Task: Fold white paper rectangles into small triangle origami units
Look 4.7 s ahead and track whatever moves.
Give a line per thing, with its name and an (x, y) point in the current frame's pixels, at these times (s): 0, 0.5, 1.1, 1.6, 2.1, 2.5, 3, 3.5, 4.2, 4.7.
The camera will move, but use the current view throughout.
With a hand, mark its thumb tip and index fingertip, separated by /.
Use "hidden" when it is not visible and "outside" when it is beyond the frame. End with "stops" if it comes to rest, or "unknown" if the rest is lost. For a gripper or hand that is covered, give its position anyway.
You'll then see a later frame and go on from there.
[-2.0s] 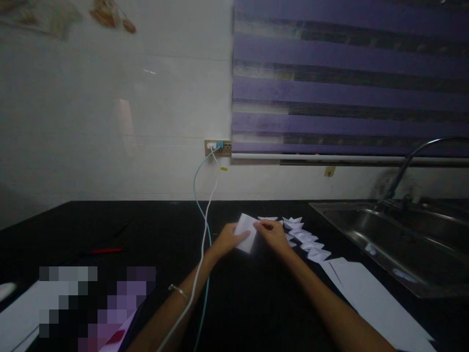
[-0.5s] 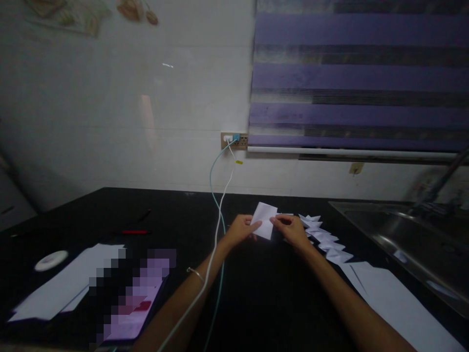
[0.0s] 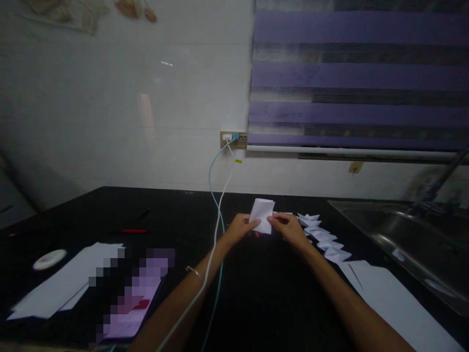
small folded white paper: (262, 216) (265, 216) (263, 219) (261, 224) (261, 225) (261, 226) (262, 223) (263, 222) (264, 229) (263, 224)
left hand: (261, 220)/(262, 227) (262, 223)/(254, 237) (260, 221)/(250, 236) (260, 218)/(255, 232) (253, 213)/(253, 227) (251, 211)/(251, 222) (255, 222)/(257, 224) (256, 222)/(261, 222) (263, 225)/(265, 235) (262, 224)/(265, 230)
right hand: (269, 218)/(267, 221) (272, 217)/(271, 219) (271, 220)/(272, 228) (270, 224)/(271, 230) (270, 226)/(270, 231) (270, 226)/(271, 231) (272, 222)/(272, 228) (272, 221)/(271, 225) (272, 220)/(266, 218) (267, 226)/(265, 217)

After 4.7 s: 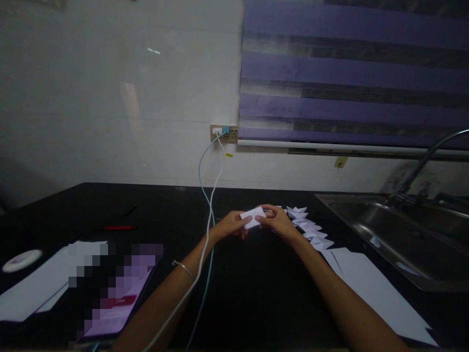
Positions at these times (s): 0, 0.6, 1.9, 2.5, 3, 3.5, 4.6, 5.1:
left hand: (252, 217)/(254, 223) (252, 218)/(254, 222) (254, 219)/(253, 229) (252, 217)/(250, 229) (254, 222)/(244, 235) (252, 216)/(243, 230) (251, 217)/(250, 222) (252, 216)/(254, 216)
right hand: (257, 218)/(255, 210) (257, 220)/(257, 210) (258, 216)/(257, 224) (259, 216)/(256, 219) (261, 211)/(259, 215) (261, 212)/(259, 213) (255, 234)/(252, 225) (259, 220)/(253, 221)

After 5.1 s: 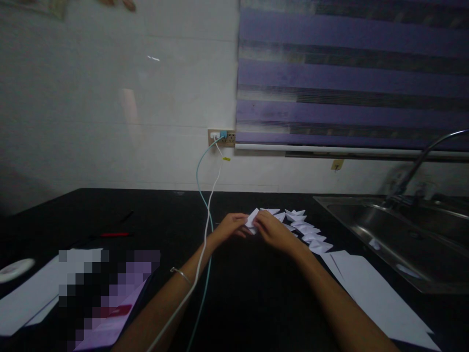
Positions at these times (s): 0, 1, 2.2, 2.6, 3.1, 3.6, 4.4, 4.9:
small folded white paper: (251, 221) (256, 221) (256, 223) (256, 223) (256, 221) (258, 214) (254, 216) (254, 211)
left hand: (250, 220)/(252, 220) (252, 220)/(256, 213) (256, 219)/(255, 228) (254, 218)/(253, 227) (253, 216)/(252, 227) (251, 214)/(251, 223) (250, 217)/(249, 223) (248, 211)/(252, 210)
right hand: (258, 224)/(252, 225) (262, 214)/(257, 215) (263, 213)/(259, 213) (262, 212)/(260, 214) (261, 211)/(263, 206) (254, 216)/(256, 212) (256, 218)/(254, 220) (258, 214)/(255, 219)

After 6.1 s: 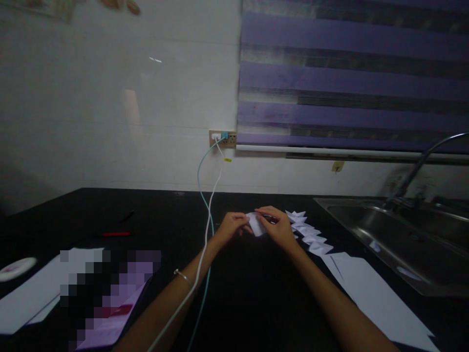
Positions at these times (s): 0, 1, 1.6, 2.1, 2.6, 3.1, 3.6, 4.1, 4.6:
left hand: (252, 218)/(251, 225) (250, 217)/(252, 220) (247, 216)/(248, 216) (247, 214)/(248, 215) (249, 216)/(248, 217) (252, 218)/(251, 217) (254, 218)/(252, 219) (252, 215)/(248, 229) (254, 218)/(252, 232)
right hand: (260, 216)/(255, 212) (260, 219)/(255, 217) (256, 227)/(248, 225) (255, 228)/(248, 225) (252, 230)/(247, 227) (254, 220)/(254, 224) (256, 222)/(255, 227) (255, 227)/(252, 228) (254, 222)/(252, 220)

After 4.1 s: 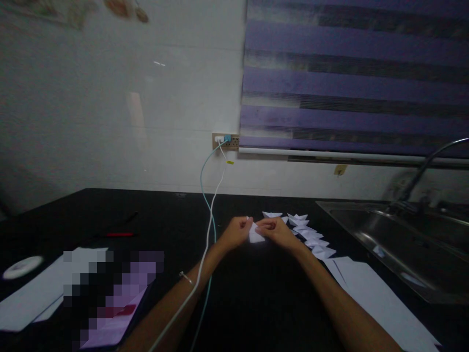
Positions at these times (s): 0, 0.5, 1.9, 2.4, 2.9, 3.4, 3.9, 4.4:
left hand: (254, 218)/(251, 231) (256, 221)/(255, 235) (253, 216)/(256, 224) (256, 222)/(258, 231) (258, 228)/(253, 243) (261, 234)/(256, 245) stops
right hand: (257, 230)/(255, 230) (257, 224)/(255, 222) (260, 220)/(261, 219) (257, 224)/(256, 222) (259, 224)/(259, 215) stops

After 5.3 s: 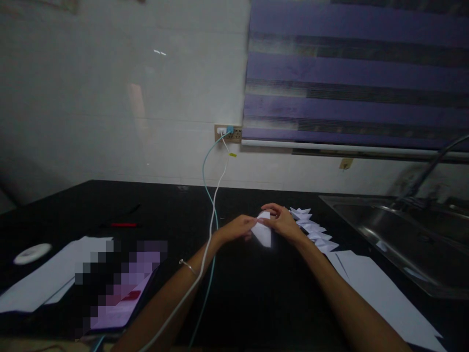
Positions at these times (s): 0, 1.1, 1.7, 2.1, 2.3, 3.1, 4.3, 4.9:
small folded white paper: (262, 230) (260, 216) (263, 220) (263, 219) (263, 220) (263, 220) (260, 211) (257, 208)
left hand: (259, 220)/(255, 235) (258, 215)/(251, 233) (260, 219)/(253, 237) (260, 219)/(253, 237) (261, 220)/(253, 238) (261, 221)/(253, 237) (257, 215)/(256, 228) (255, 210)/(256, 214)
right hand: (260, 220)/(261, 209) (265, 210)/(264, 205) (268, 208)/(266, 208) (267, 209)/(267, 205) (267, 209)/(266, 205) (266, 209)/(267, 208) (262, 215)/(261, 208) (263, 214)/(262, 214)

